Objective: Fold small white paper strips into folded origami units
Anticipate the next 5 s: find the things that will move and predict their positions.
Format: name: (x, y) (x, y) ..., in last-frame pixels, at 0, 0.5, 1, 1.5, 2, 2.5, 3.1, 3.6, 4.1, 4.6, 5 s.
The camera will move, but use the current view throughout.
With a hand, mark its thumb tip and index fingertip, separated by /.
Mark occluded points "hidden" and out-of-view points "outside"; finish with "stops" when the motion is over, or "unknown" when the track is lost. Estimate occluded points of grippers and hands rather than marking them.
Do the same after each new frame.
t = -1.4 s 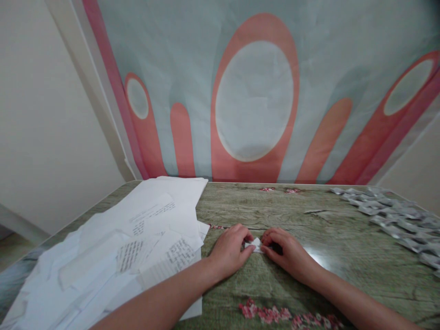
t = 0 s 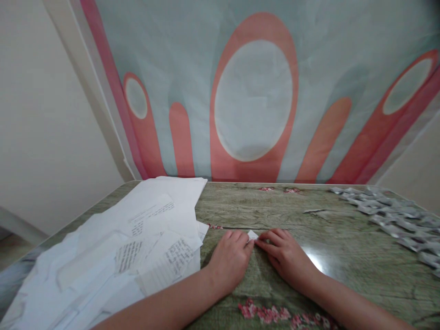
small folded white paper: (252, 236) (252, 236) (253, 237) (253, 238) (252, 238) (251, 238) (251, 240) (255, 245) (256, 240) (257, 244) (255, 237)
left hand: (251, 250)/(254, 246) (249, 250)/(254, 244) (245, 252)/(247, 251) (243, 252)/(244, 253) (240, 251)/(241, 254) (241, 247)/(241, 247) (248, 246)/(249, 238) (250, 248)/(254, 248) (252, 247)/(251, 249) (253, 248)/(258, 251) (251, 243)/(253, 238)
right hand: (265, 250)/(253, 245) (264, 252)/(253, 247) (266, 249)/(259, 248) (271, 250)/(263, 250) (271, 251)/(264, 248) (279, 252)/(262, 248) (267, 246)/(261, 243) (267, 247)/(262, 245) (271, 245)/(264, 243) (272, 248)/(265, 247) (274, 241)/(270, 242)

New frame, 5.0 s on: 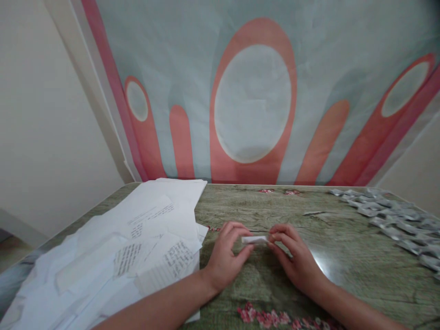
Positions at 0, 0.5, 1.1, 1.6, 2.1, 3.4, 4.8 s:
left hand: (251, 246)/(253, 240) (246, 237)/(251, 232) (248, 239)/(251, 241) (249, 241)/(253, 242) (248, 241)/(248, 239) (253, 248)/(258, 249) (252, 246)/(252, 249)
right hand: (274, 244)/(269, 245) (273, 241)/(272, 246) (272, 244)/(270, 246) (273, 242)/(270, 242) (271, 243)/(271, 233) (268, 250)/(265, 253) (267, 247)/(269, 264)

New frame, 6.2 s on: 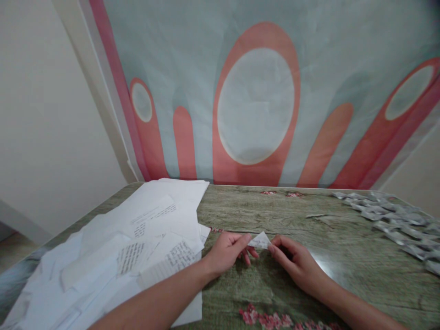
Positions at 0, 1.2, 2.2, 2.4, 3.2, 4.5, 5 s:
left hand: (254, 235)/(257, 254) (253, 243)/(250, 256) (256, 249)/(253, 263) (255, 246)/(253, 259) (257, 249)/(254, 237) (260, 259)/(265, 242) (264, 264)/(263, 246)
right hand: (270, 248)/(274, 258) (270, 250)/(278, 265) (267, 253)/(274, 267) (267, 249)/(273, 263) (269, 249)/(275, 263) (266, 257)/(265, 257) (267, 257)/(264, 256)

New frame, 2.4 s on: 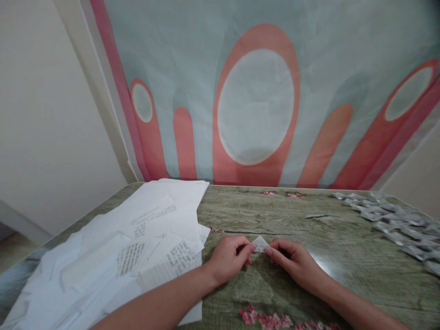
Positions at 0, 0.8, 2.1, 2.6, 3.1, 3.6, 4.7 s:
small folded white paper: (260, 244) (259, 242) (259, 249) (260, 250) (260, 250) (261, 258) (260, 256)
left hand: (255, 247)/(252, 260) (256, 249)/(254, 238) (260, 260)/(265, 242) (264, 265)/(262, 246) (260, 260)/(262, 246) (255, 259)/(264, 248) (269, 286)/(261, 256)
right hand: (267, 250)/(273, 264) (269, 249)/(275, 264) (266, 258)/(265, 257) (267, 258)/(264, 256) (270, 255)/(262, 252) (272, 257)/(257, 252) (271, 270)/(261, 260)

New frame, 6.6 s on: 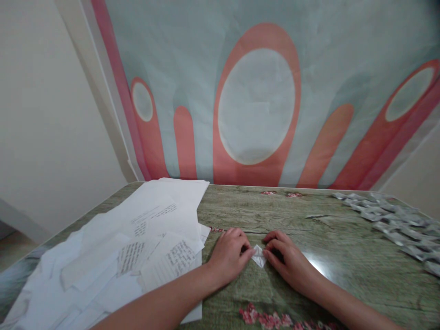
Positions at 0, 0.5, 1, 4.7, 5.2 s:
right hand: (268, 252)/(267, 257) (267, 252)/(266, 256) (267, 250)/(264, 247) unknown

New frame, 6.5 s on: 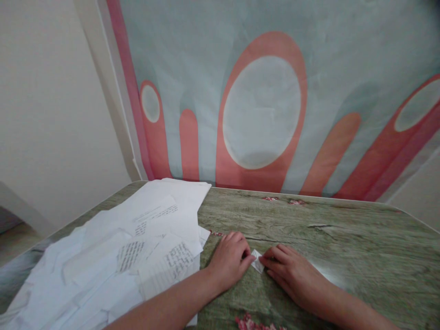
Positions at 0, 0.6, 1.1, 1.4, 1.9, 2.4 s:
left hand: (254, 259)/(249, 256) (257, 268)/(262, 261) (257, 269)/(262, 262) (257, 269)/(262, 263) (257, 269)/(261, 262) (261, 277)/(262, 261)
right hand: (270, 271)/(259, 268) (277, 268)/(263, 263) (273, 265)/(262, 264) (266, 258)/(266, 262) stops

